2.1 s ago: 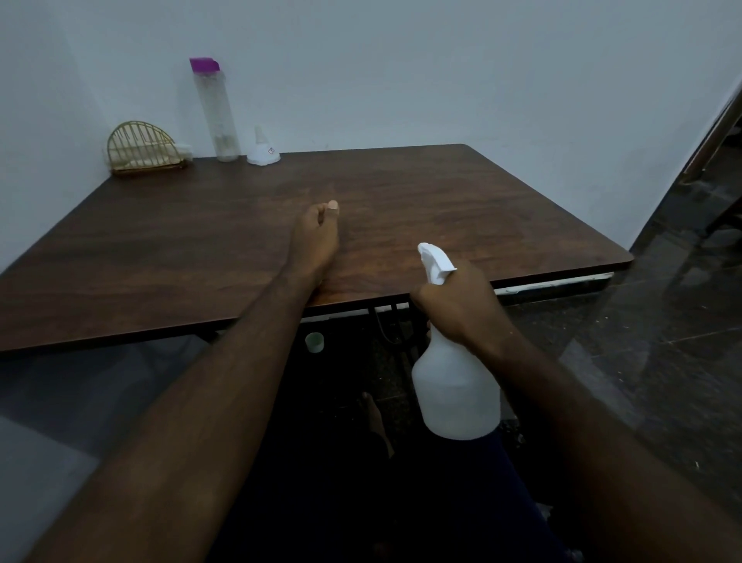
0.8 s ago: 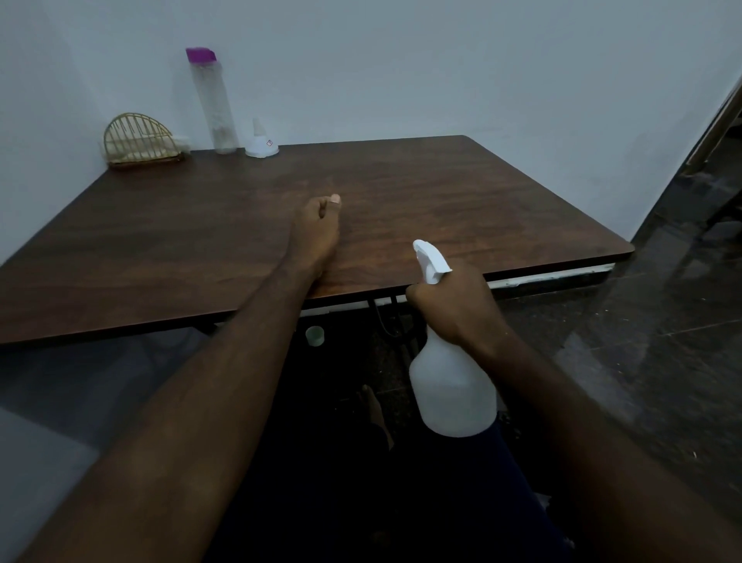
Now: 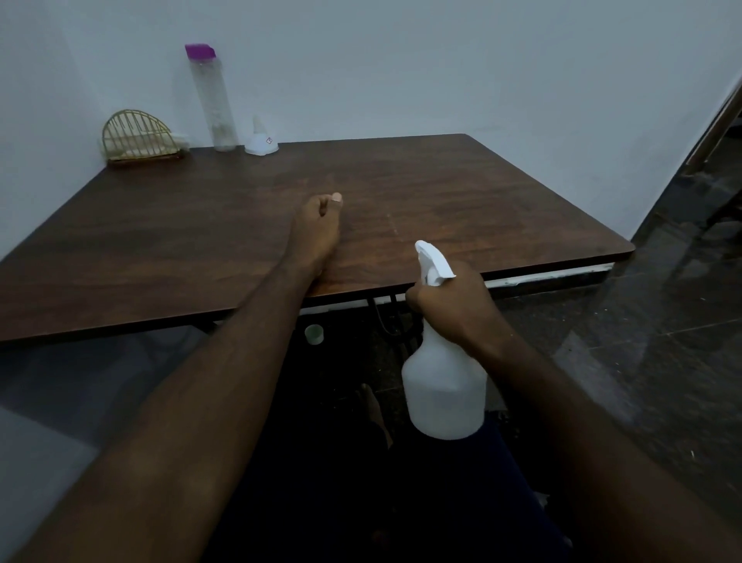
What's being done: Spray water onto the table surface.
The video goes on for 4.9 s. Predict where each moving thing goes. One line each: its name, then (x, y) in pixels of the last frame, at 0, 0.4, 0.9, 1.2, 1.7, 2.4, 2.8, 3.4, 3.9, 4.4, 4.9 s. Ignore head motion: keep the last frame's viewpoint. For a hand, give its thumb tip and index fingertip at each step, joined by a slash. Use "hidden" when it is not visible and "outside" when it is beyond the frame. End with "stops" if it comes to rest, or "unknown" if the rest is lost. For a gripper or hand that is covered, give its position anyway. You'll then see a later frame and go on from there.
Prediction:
left hand: (336, 192)/(343, 205) (336, 191)/(342, 203) (337, 192)/(342, 203) (337, 194)/(344, 203) (343, 202)/(348, 218) (418, 232)/(427, 254) (364, 184)/(375, 207) (330, 184)/(338, 207) (386, 221)/(392, 234) (425, 240)/(430, 263) (387, 195)/(399, 220)
right hand: (419, 298)/(433, 296) (426, 302)/(440, 301) (420, 307)/(426, 309) (422, 308)/(433, 310) (419, 308)/(426, 301) (418, 302)/(420, 301) (427, 305)/(429, 302) (431, 311)/(434, 307) (427, 313)/(426, 304) (419, 310)/(416, 301) (426, 311)/(431, 311)

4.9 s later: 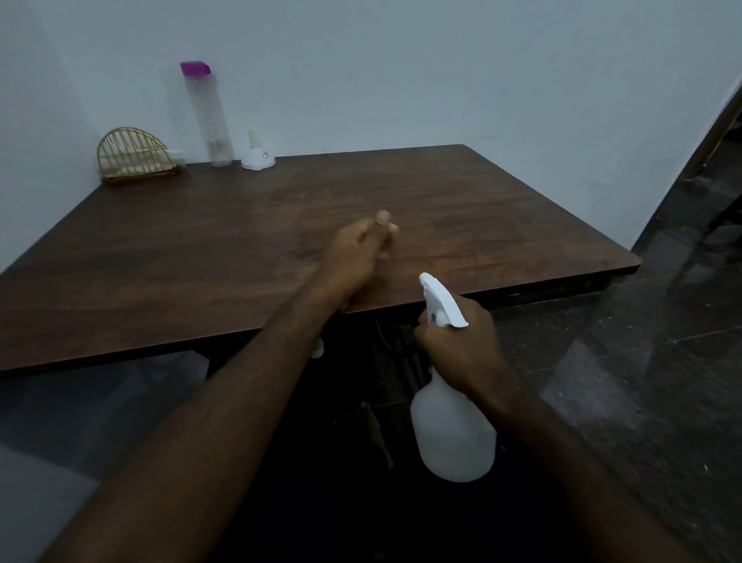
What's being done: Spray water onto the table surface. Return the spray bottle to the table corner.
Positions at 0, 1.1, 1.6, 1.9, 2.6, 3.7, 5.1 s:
white translucent spray bottle: (449, 398) (446, 390) (445, 387) (445, 391) (448, 407) (487, 335) (337, 203)
left hand: (385, 213)/(397, 238) (449, 258)/(427, 287) (438, 262)/(435, 281) (419, 235)/(420, 250) (328, 209)/(337, 228) (346, 208)/(358, 238) (355, 251)/(328, 204)
right hand: (427, 333)/(432, 332) (427, 332)/(437, 332) (426, 331)/(439, 332) (427, 333)/(430, 327) (430, 346)/(433, 340) (456, 285)/(442, 269) (317, 162)/(300, 133)

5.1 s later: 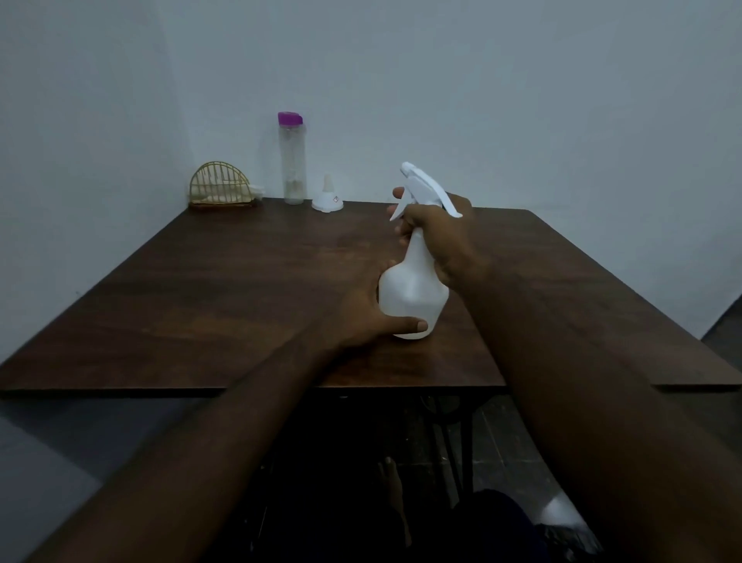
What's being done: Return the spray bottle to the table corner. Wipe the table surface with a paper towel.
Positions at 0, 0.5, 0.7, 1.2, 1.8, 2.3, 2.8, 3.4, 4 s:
white translucent spray bottle: (416, 269) (387, 259) (351, 237) (204, 201) (179, 189) stops
left hand: (428, 321)/(404, 267) (408, 310)/(364, 266) (378, 286)/(329, 246) (232, 233)/(185, 210) (209, 210)/(158, 203) (200, 208)/(157, 200) (214, 215)/(198, 204) (266, 203)/(255, 197) (260, 202)/(248, 197)
right hand: (406, 231)/(394, 200) (376, 258)/(399, 255) (341, 236)/(357, 232) (197, 194)/(205, 192) (176, 182)/(176, 181) (170, 187)/(176, 181) (193, 202)/(204, 198) (265, 189)/(274, 196) (249, 147)/(252, 151)

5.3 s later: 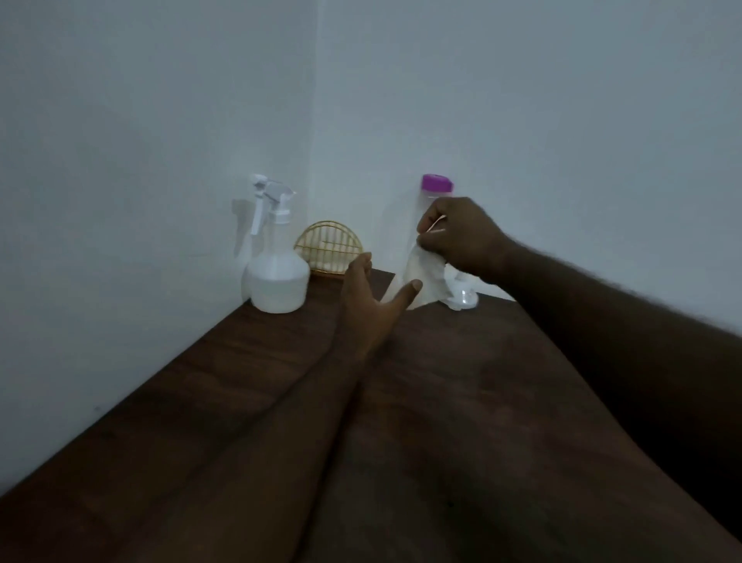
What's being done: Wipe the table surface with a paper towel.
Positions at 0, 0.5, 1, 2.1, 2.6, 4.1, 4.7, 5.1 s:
white paper towel: (419, 279) (625, 422) outside outside outside (629, 520) outside outside
left hand: (420, 282)/(371, 255) (560, 385)/(569, 393) outside (686, 513)/(638, 529) (685, 506)/(646, 517) (601, 460)/(589, 469) (512, 422)/(525, 436) (462, 408)/(480, 414)
right hand: (423, 238)/(421, 234) (697, 383)/(647, 348) outside outside outside (546, 542)/(521, 470) outside/(704, 555) outside/(529, 489)

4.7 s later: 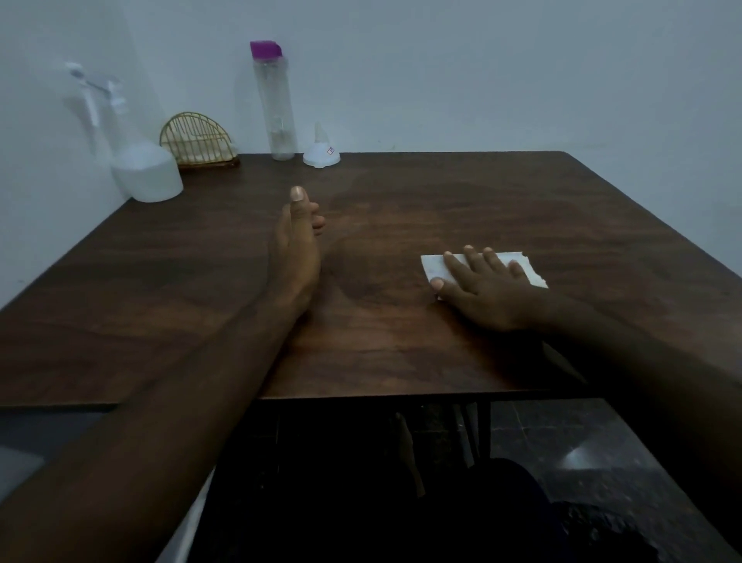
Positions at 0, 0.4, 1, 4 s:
white paper towel: (483, 270) (385, 261) (366, 245) hidden
left hand: (288, 186)/(322, 207) (259, 188)/(298, 206) (270, 186)/(303, 204) (349, 190)/(355, 188)
right hand: (434, 281)/(446, 252) (339, 276)/(340, 243) (378, 217)/(375, 231) (342, 274)/(340, 250)

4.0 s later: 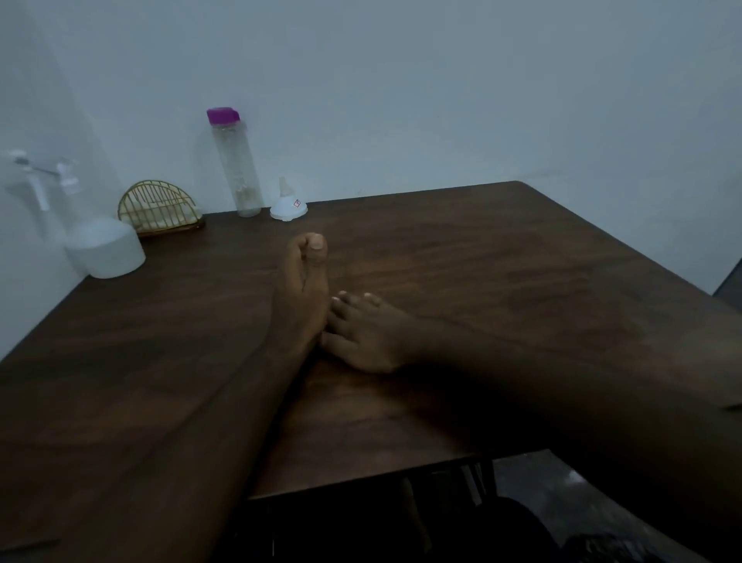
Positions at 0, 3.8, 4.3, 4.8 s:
white paper towel: hidden (453, 217) (554, 278) (365, 366)
left hand: (317, 250)/(322, 245) (408, 235)/(404, 232) unknown
right hand: (319, 336)/(314, 308) (426, 216)/(444, 209) (519, 276)/(546, 267) (352, 391)/(355, 347)

